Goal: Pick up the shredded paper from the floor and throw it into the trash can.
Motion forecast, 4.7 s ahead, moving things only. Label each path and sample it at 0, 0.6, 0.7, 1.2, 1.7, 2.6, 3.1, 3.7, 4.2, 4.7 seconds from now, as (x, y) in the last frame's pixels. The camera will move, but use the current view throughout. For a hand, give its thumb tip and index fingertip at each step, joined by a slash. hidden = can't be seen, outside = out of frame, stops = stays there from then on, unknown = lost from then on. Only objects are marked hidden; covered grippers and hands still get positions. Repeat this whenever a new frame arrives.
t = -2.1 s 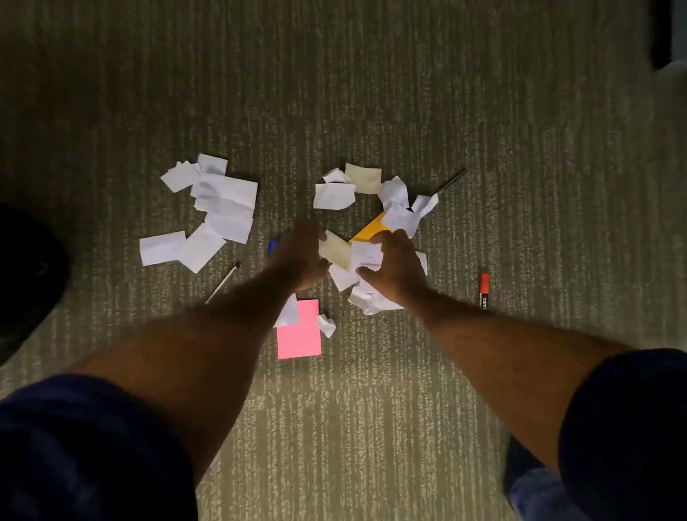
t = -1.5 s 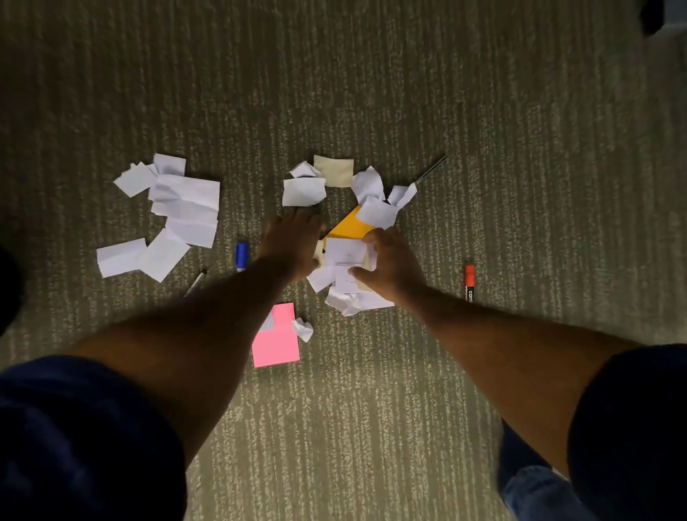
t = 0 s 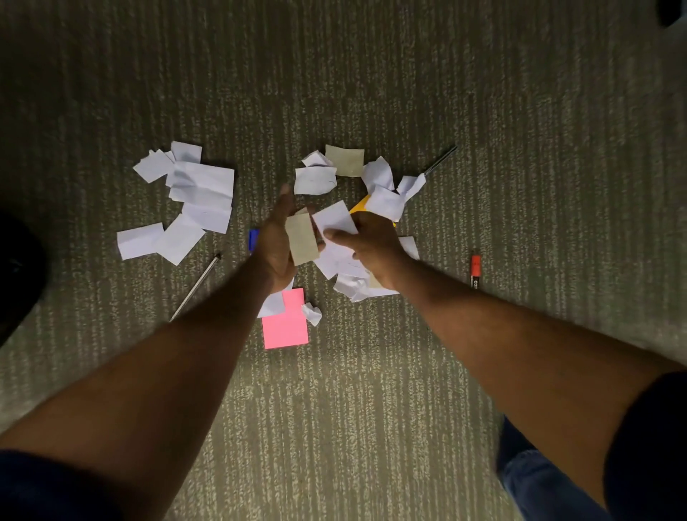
bunch of white and beige paper scraps: (335, 243) (358, 265) (356, 266) (353, 266) (341, 265) (277, 292) (259, 273) (251, 307) (241, 315) (213, 313)
left hand: (291, 192)/(325, 205) (309, 246)/(315, 241) (308, 256)/(314, 253) (315, 268)/(311, 268) (320, 240)/(339, 251) (260, 277)/(294, 267) (229, 254)/(268, 250) (225, 295)/(262, 290) (209, 307)/(247, 298) (161, 315)/(215, 300)
right hand: (326, 234)/(333, 235) (372, 284)/(392, 232) (372, 292)/(401, 223) (368, 294)/(380, 256) (368, 259)/(364, 256) (353, 283)/(368, 257) (332, 292)/(355, 270) (357, 302)/(364, 290) (319, 333)/(327, 318) (284, 319)/(290, 309)

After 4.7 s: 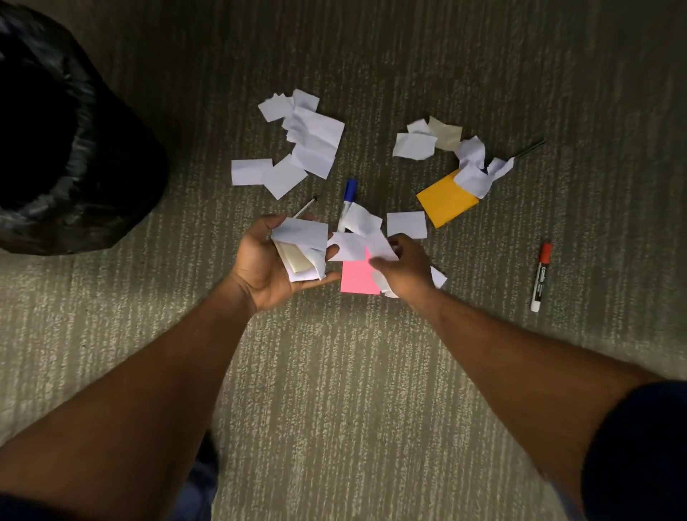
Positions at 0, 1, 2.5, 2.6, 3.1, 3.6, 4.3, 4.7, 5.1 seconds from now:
bunch of white and beige paper scraps: (301, 248) (20, 106) (54, 155) stops
small bunch of white paper scraps: (357, 231) (357, 231) (357, 231) (357, 231) (357, 231) (376, 231) (349, 236) (339, 238) (335, 239)
left hand: (289, 222)/(322, 227) outside (314, 263)/(300, 241) (333, 264)/(317, 242) (361, 264)/(350, 245) (405, 246)/(401, 242) (310, 229)/(308, 230) (316, 229)/(312, 220) (339, 240)/(320, 219)
right hand: (372, 261)/(379, 253) outside (428, 281)/(425, 278) (438, 293)/(437, 285) (416, 295)/(441, 269) (382, 267)/(384, 255) (346, 262)/(363, 204) (356, 243)/(360, 221) (389, 230)/(396, 204)

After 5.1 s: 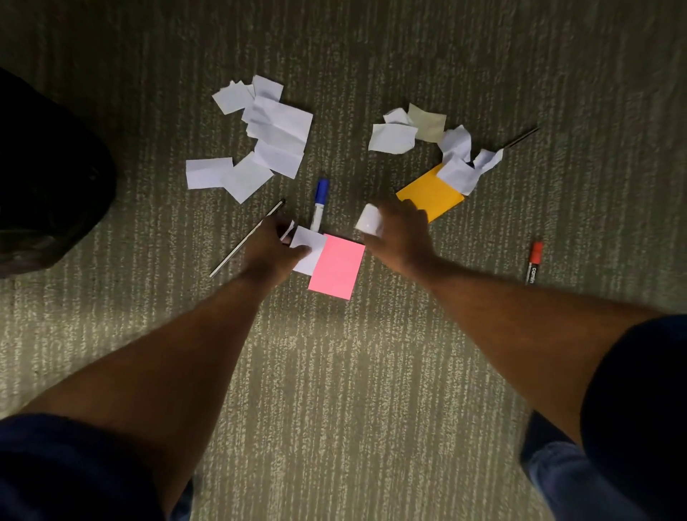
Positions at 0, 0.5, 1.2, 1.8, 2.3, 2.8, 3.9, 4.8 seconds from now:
small bunch of white paper scraps: (307, 247) (300, 238) (308, 211) (71, 122) outside outside stops
left hand: (311, 248)/(290, 225) (309, 241)/(293, 220) (296, 204)/(299, 184) outside outside (50, 139)/(51, 131) (385, 169)/(369, 144) (431, 164)/(427, 112)
right hand: (366, 236)/(374, 206) (381, 243)/(390, 206) (312, 210)/(305, 196) outside outside (222, 199)/(205, 185) (456, 189)/(486, 143) (447, 166)/(466, 126)

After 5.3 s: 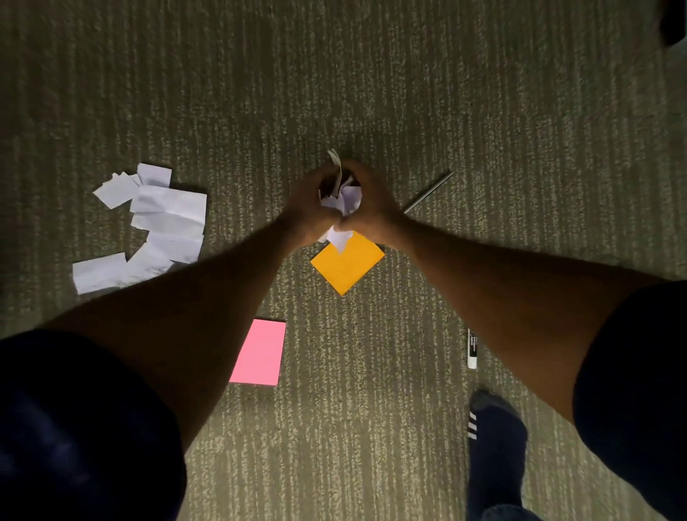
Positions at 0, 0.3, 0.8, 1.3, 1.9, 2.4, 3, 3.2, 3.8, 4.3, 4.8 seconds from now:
crumpled white and beige paper scraps: (341, 204) (332, 202) (297, 210) (164, 211) outside outside stops
left hand: (340, 223)/(349, 188) (324, 214)/(341, 188) (252, 166)/(303, 183) (76, 211)/(113, 200) outside outside outside outside (146, 294)/(94, 244) (148, 296)/(108, 260) (142, 295)/(105, 257)
right hand: (342, 231)/(342, 183) (331, 227)/(330, 184) (276, 234)/(279, 211) (53, 239)/(82, 187) outside outside outside/(17, 215) (110, 271)/(119, 213) (195, 260)/(191, 220) (193, 268)/(188, 230) (167, 245)/(176, 188)

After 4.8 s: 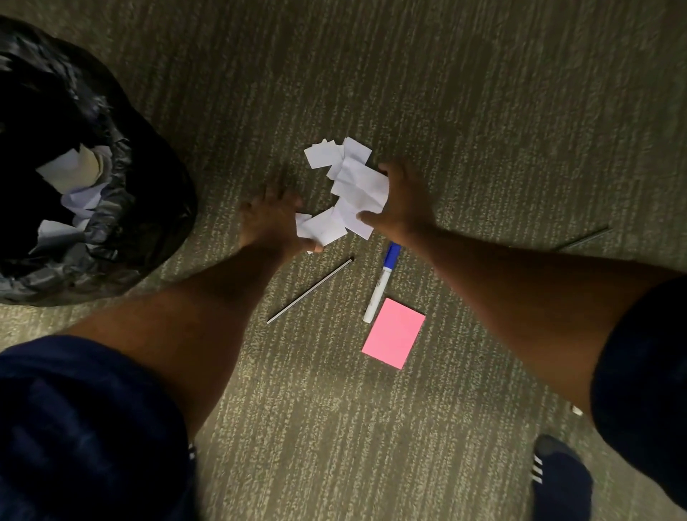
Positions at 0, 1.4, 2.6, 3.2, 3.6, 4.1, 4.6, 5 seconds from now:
bunch of flat white paper scraps: (350, 196) (315, 196) (303, 197) (280, 200) (277, 205) (292, 215) (307, 219) (250, 184)
left hand: (319, 253)/(297, 209) (309, 192)/(314, 183) (300, 200)/(298, 185) (273, 205)/(261, 184) (270, 210)/(258, 190) (286, 221)/(276, 201) (304, 233)/(300, 206) (248, 201)/(236, 160)
right hand: (357, 216)/(380, 169) (323, 217)/(324, 216) (312, 201)/(312, 176) (323, 174)/(344, 135) (327, 187)/(316, 155) (349, 203)/(344, 197) (326, 199)/(316, 192) (238, 162)/(243, 145)

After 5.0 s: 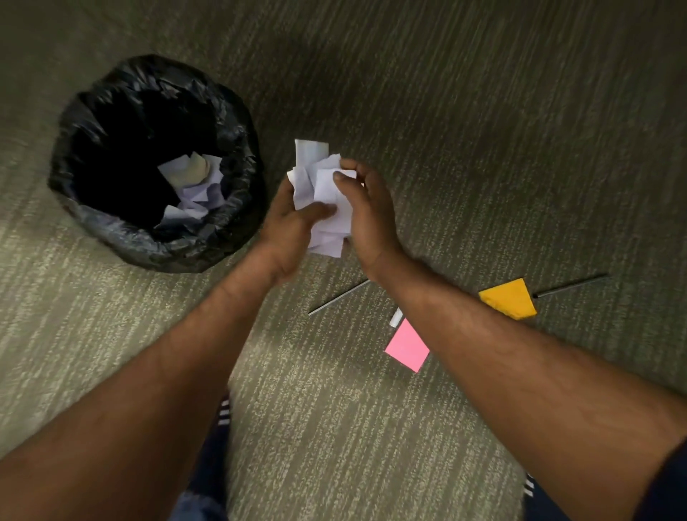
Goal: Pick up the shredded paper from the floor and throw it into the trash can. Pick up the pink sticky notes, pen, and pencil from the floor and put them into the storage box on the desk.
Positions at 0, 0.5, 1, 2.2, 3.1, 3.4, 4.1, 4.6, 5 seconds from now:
bunch of flat white paper scraps: (323, 198) (158, 147) (197, 186) stops
pink sticky note pad: (409, 345) (409, 345) (409, 345) (405, 332) (426, 321) (437, 311) (425, 303) (410, 315) (366, 297)
white marker with blue cap: (397, 316) (397, 316) (397, 316) (397, 316) (414, 288) (410, 285) (369, 274) (340, 277) (320, 272)
left hand: (332, 209)/(325, 179) (102, 98)/(152, 110) (171, 136)/(161, 124) (400, 344)/(393, 331) (415, 305)/(407, 310) (414, 297)/(404, 287) (387, 278)/(378, 290) (358, 289)/(344, 287) (335, 277)/(327, 287)
right hand: (336, 181)/(336, 170) (109, 96)/(125, 83) (233, 185)/(254, 144) (414, 354)/(420, 354) (445, 329)/(441, 323) (456, 318)/(453, 314) (442, 311)/(440, 300) (430, 300)/(421, 313) (358, 272)/(374, 279)

